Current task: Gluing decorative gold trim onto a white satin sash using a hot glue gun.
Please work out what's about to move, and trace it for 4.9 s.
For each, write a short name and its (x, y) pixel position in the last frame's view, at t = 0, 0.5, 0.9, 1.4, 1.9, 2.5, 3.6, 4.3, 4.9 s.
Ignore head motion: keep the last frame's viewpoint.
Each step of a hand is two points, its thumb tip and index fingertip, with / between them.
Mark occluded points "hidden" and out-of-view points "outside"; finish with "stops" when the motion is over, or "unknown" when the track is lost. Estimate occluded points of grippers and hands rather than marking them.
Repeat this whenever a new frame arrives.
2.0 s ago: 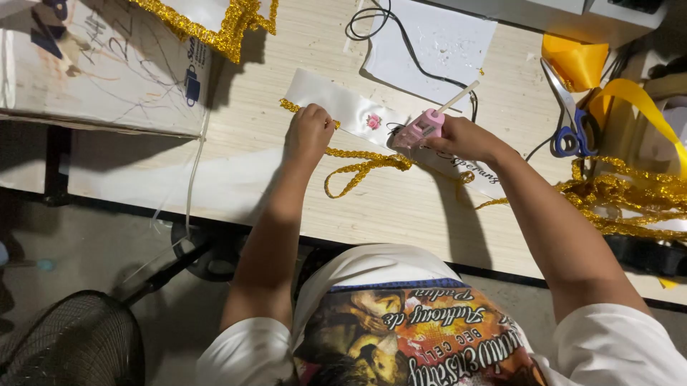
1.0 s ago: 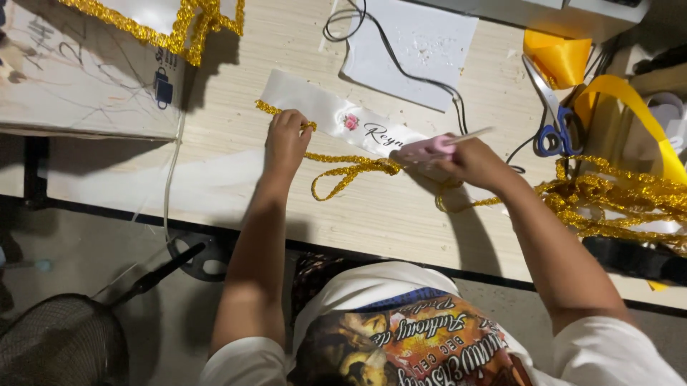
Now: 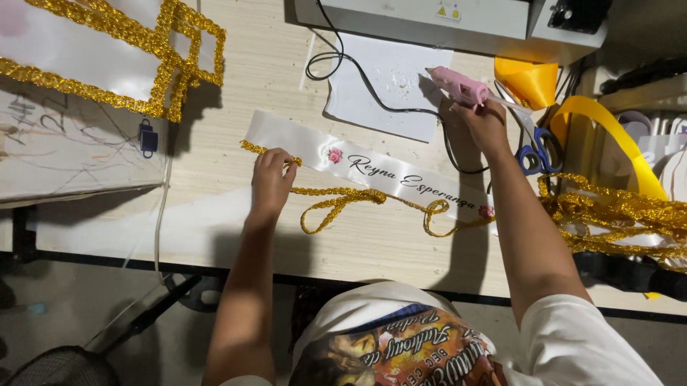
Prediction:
pink hot glue gun: (462, 88) (459, 109) stops
gold sequin trim: (346, 196) (336, 194) (354, 203) (351, 197) (362, 190) stops
right hand: (455, 109)/(459, 99) (385, 169)/(374, 171) (305, 216)/(304, 199) (366, 210)/(366, 209) (382, 193)/(385, 199) (379, 203)/(384, 202) (380, 192)/(388, 195) stops

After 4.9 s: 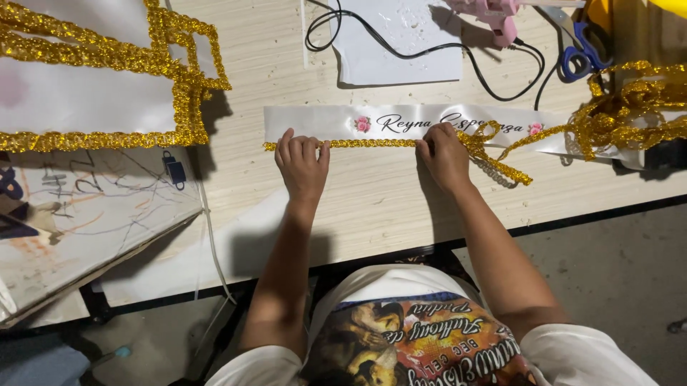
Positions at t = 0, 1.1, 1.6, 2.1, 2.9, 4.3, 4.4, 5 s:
gold sequin trim: (399, 143) (399, 149) (400, 149) (404, 150) (389, 153) (397, 153) stops
left hand: (327, 143)/(315, 143) (324, 148)/(314, 149) (317, 149)/(312, 145) (354, 170)/(352, 152) stops
right hand: (418, 141)/(428, 142) (415, 147)/(427, 146) (423, 159)/(421, 146) (428, 161)/(430, 151) (397, 171)/(396, 159) (414, 172)/(414, 152) (414, 173)/(414, 153) (415, 170)/(421, 150)

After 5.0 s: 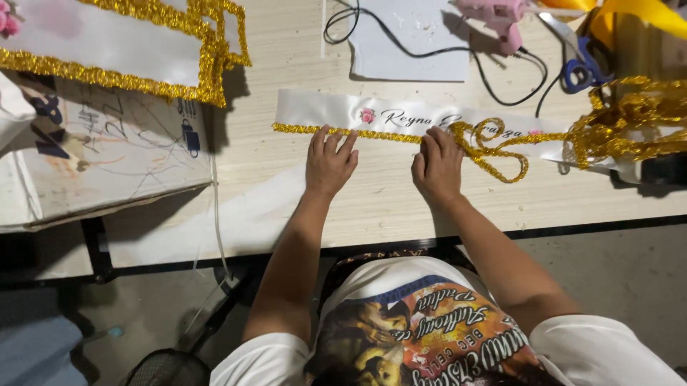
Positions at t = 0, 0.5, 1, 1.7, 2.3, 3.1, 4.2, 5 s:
gold sequin trim: (401, 137) (381, 135) (403, 140) (401, 139) (411, 136) (416, 143) (421, 138) (419, 123)
white satin sash printed Reyna Esperanza: (438, 119) (438, 119) (438, 119) (438, 119) (438, 119) (438, 119) (438, 119) (432, 105)
left hand: (355, 151)/(354, 132) (352, 151)/(353, 132) (350, 151)/(353, 131) (349, 149)/(351, 131) (349, 149)/(349, 131) (348, 147)/(349, 130) (345, 144)/(346, 124) (294, 115)/(262, 110)
right hand: (417, 157)/(424, 137) (390, 164)/(390, 141) (419, 151)/(425, 134) (414, 152)/(417, 142) (446, 137)/(450, 124) (384, 166)/(378, 143) (440, 146)/(442, 134) (441, 136)/(438, 128)

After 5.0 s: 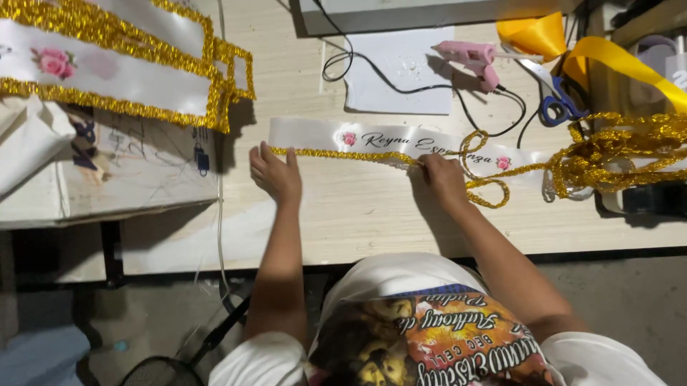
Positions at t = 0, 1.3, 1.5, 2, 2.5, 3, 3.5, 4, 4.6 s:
pink hot glue gun: (472, 58) (472, 58) (472, 58) (472, 58) (472, 58) (472, 58) (457, 38) (460, 46) (407, 121)
gold sequin trim: (403, 158) (373, 174) (380, 178) (410, 179) (412, 187) (413, 170) (411, 169) (407, 170) (403, 180)
white satin sash printed Reyna Esperanza: (414, 143) (383, 133) stops
left hand: (290, 149)/(262, 143) (360, 158)/(362, 155) (376, 160)/(370, 153) (327, 151)/(328, 147) (339, 149)/(337, 143) (353, 142)/(346, 142) (356, 149)/(351, 139) (352, 144)/(349, 135) (345, 141)/(346, 134)
right hand: (424, 170)/(420, 163) (395, 185)/(390, 178) (394, 183)/(391, 180) (516, 181)/(518, 172) (531, 237)/(535, 225) (493, 92)/(501, 76) (465, 55)/(476, 41) (461, 73)/(466, 56) (413, 132)/(410, 125)

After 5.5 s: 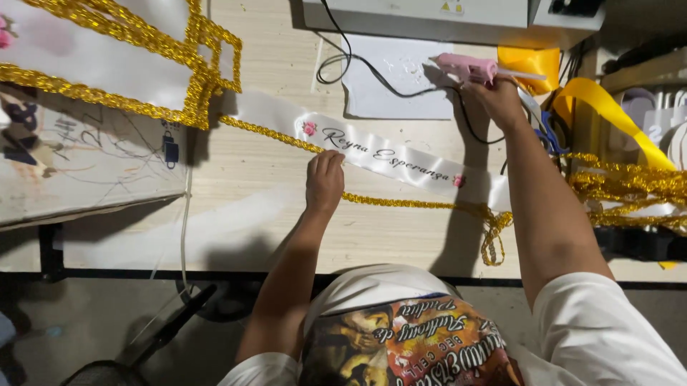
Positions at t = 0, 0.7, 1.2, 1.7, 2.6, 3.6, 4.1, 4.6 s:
gold sequin trim: (397, 203) (419, 204) (422, 205) (397, 202) (403, 210) stops
right hand: (468, 87)/(469, 80) (352, 175)/(354, 169) (369, 179)/(372, 176) (420, 197)/(425, 199) (529, 164)/(532, 167) (563, 125)/(558, 132) (558, 116)/(554, 134) (522, 106)/(527, 108)

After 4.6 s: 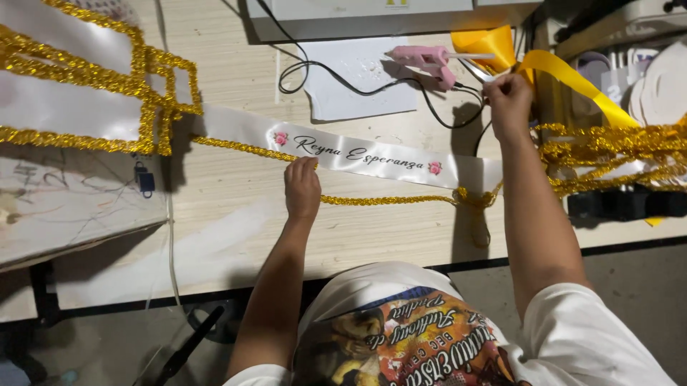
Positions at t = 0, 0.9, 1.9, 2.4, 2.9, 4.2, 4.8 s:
pink hot glue gun: (426, 61) (426, 39) (333, 141) (333, 140) (332, 144) (369, 148) (385, 151)
gold sequin trim: (384, 200) (376, 200) (372, 201) stops
right hand: (486, 83)/(491, 84) (431, 57)/(443, 50) (338, 153)/(343, 145) (338, 149)/(343, 143) (337, 152)/(343, 144) (375, 157)/(380, 149) (393, 160)/(395, 152)

